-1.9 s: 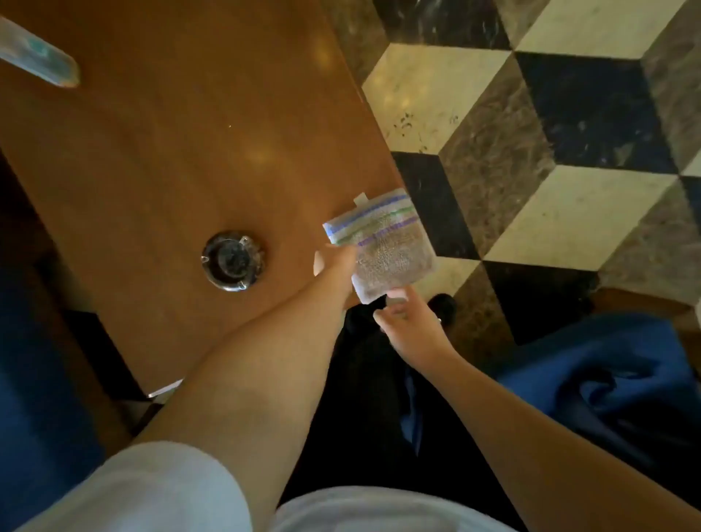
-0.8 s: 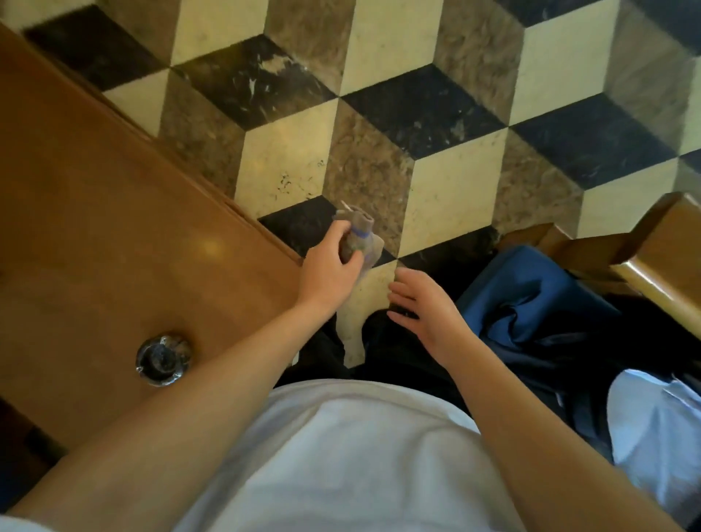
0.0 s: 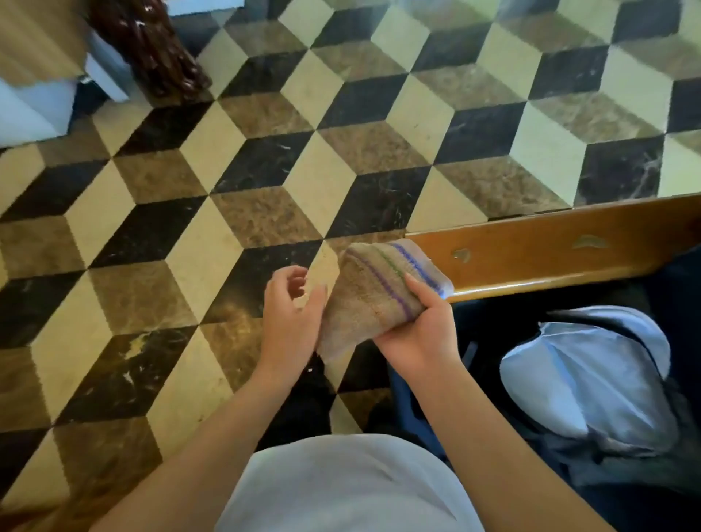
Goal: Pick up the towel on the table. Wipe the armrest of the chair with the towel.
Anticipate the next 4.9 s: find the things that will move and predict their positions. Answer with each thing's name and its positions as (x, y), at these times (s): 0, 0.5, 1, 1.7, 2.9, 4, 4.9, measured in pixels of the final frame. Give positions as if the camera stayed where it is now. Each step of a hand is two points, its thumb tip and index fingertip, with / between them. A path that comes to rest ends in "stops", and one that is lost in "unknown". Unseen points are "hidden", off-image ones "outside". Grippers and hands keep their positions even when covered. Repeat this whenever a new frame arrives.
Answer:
striped beige towel: (375, 293) (346, 244) (365, 204) (504, 140) (435, 196) (421, 235) (472, 255)
left hand: (324, 282)/(308, 268) (324, 204)/(343, 225) (368, 172)/(376, 187) (516, 114)/(524, 121) (506, 151)/(498, 148) (494, 228)/(516, 269) (498, 234)/(529, 273)
right hand: (396, 279)/(389, 267) (381, 218)/(368, 214) (393, 186)/(374, 193) (545, 155)/(508, 140) (441, 201)/(437, 208) (426, 240)/(420, 241) (478, 222)/(487, 250)

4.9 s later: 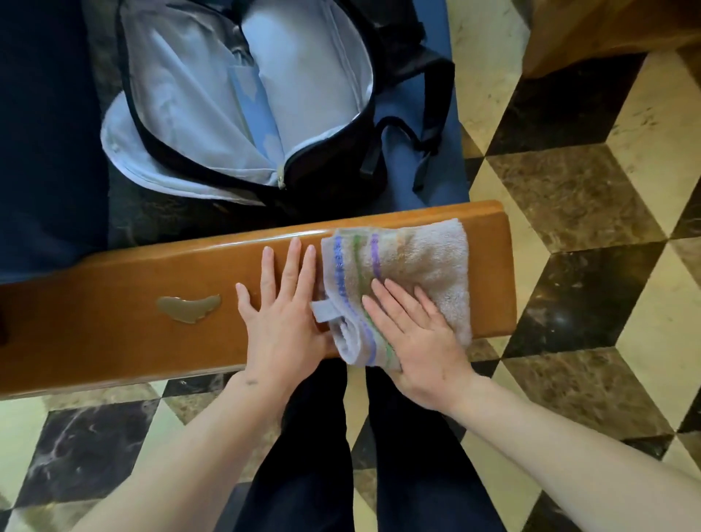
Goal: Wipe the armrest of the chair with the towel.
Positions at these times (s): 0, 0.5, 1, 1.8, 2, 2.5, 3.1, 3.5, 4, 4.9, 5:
striped beige towel: (394, 285) (442, 265) (474, 263) (444, 281) (472, 296) (353, 302) (168, 305) (95, 315) (198, 314) (305, 289) (302, 290)
left hand: (352, 321)/(306, 245) (358, 335)/(303, 246) (357, 332)/(303, 243) (356, 336)/(305, 245) (357, 335)/(303, 244) (246, 341)/(168, 267) (95, 371)/(27, 328) outside (116, 353)/(112, 328) (194, 323)/(167, 280) (139, 338)/(103, 304)
right hand: (374, 351)/(368, 294) (458, 307)/(425, 275) (418, 277)/(463, 248) (480, 331)/(435, 299) (442, 362)/(466, 305) (292, 335)/(335, 295) (127, 345)/(155, 292) (74, 382)/(61, 324) (229, 369)/(195, 340) (319, 346)/(286, 304) (306, 357)/(281, 300)

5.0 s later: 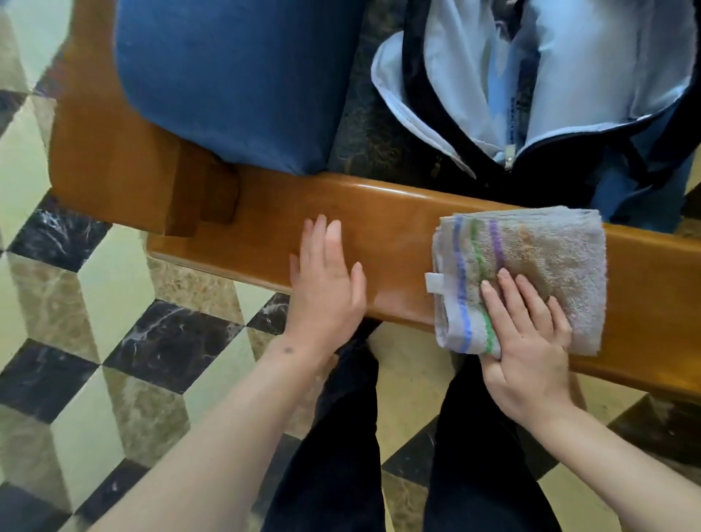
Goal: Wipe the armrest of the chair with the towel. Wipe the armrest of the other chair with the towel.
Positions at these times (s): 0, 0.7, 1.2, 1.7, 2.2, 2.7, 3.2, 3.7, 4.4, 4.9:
striped beige towel: (518, 277) (281, 244) (447, 248) outside (673, 317) (388, 235) (220, 335) outside outside outside
left hand: (358, 263)/(342, 221) (232, 246)/(220, 226) (426, 306)/(431, 260) (691, 359)/(685, 311) (611, 321)/(605, 304) (316, 263)/(324, 239) (154, 351)/(196, 345) outside/(90, 420) outside outside
right hand: (490, 346)/(491, 280) (265, 312)/(253, 264) (470, 310)/(432, 283) outside/(697, 301) (550, 320)/(618, 306) (333, 284)/(358, 234) (236, 303)/(221, 307) outside outside outside

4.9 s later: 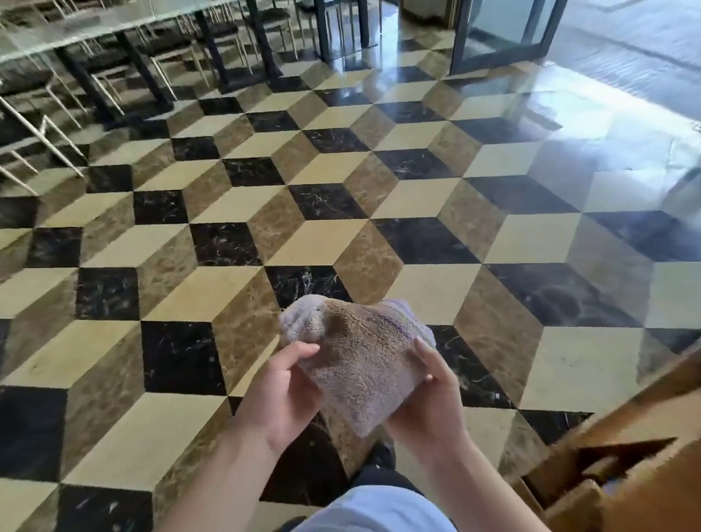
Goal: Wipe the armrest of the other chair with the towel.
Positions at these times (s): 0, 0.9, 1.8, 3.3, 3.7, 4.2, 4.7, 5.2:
striped beige towel: (358, 353) (454, 158) outside outside outside outside outside outside
left hand: (323, 350)/(341, 329) (431, 142)/(437, 134) (682, 61)/(688, 61) outside outside outside outside outside
right hand: (406, 341)/(372, 327) (467, 163)/(463, 151) outside outside outside outside outside outside

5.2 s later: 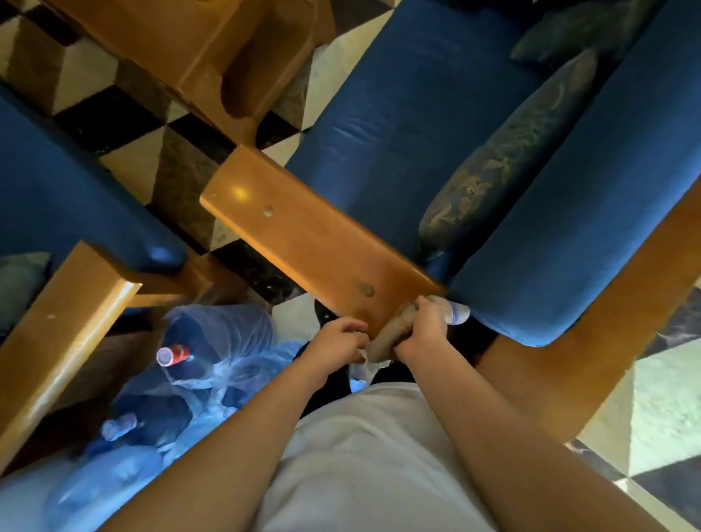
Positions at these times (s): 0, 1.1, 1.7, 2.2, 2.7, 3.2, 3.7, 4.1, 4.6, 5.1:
striped beige towel: (407, 324) (354, 260) (333, 267) (399, 312) (406, 323) (343, 249) (251, 183) (271, 223) (404, 321) (369, 296)
left hand: (366, 338)/(369, 330) (281, 237)/(300, 223) (295, 261)/(289, 248) (360, 287)/(359, 279) (358, 290)/(368, 287) (216, 190)/(224, 182) (205, 207)/(206, 181) (231, 209)/(241, 177) (315, 275)/(332, 250) (295, 249)/(306, 224)
right hand: (419, 300)/(411, 306) (314, 270)/(347, 254) (326, 309)/(325, 274) (383, 358)/(385, 318) (370, 348)/(395, 321) (300, 251)/(340, 246) (233, 221)/(240, 186) (276, 253)/(260, 231) (389, 374)/(390, 329) (335, 277)/(370, 292)

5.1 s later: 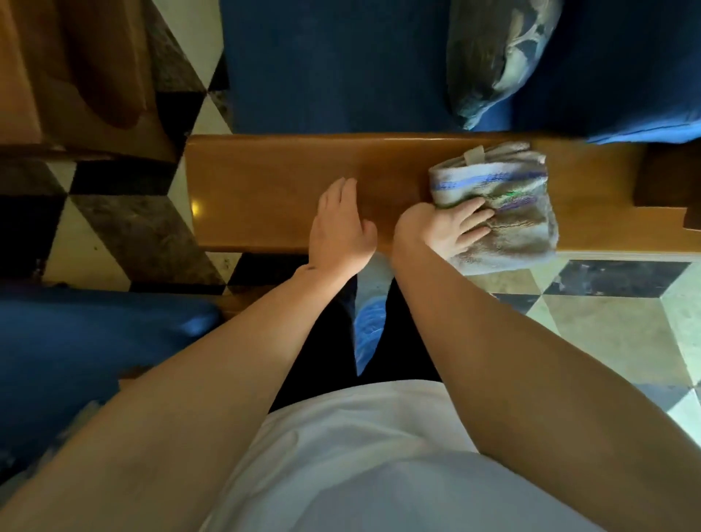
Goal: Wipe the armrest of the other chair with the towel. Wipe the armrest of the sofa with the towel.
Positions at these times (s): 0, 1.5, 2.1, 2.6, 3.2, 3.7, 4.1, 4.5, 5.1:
striped beige towel: (495, 206) (526, 190) (499, 212) (97, 313) outside (77, 444) (117, 444) (149, 434) (156, 452)
left hand: (365, 219)/(351, 180) (513, 230)/(464, 198) (421, 216)/(419, 228) (93, 346)/(152, 319) (37, 512)/(40, 502) (127, 457)/(129, 441) (152, 473)/(157, 460) (184, 444)/(189, 441) (184, 472)/(191, 465)
right hand: (436, 216)/(486, 202) (533, 255)/(513, 210) (460, 231)/(453, 227) (94, 298)/(91, 283) outside (41, 470)/(84, 444) (95, 471)/(120, 435) (134, 452)/(150, 433) (150, 480)/(139, 461)

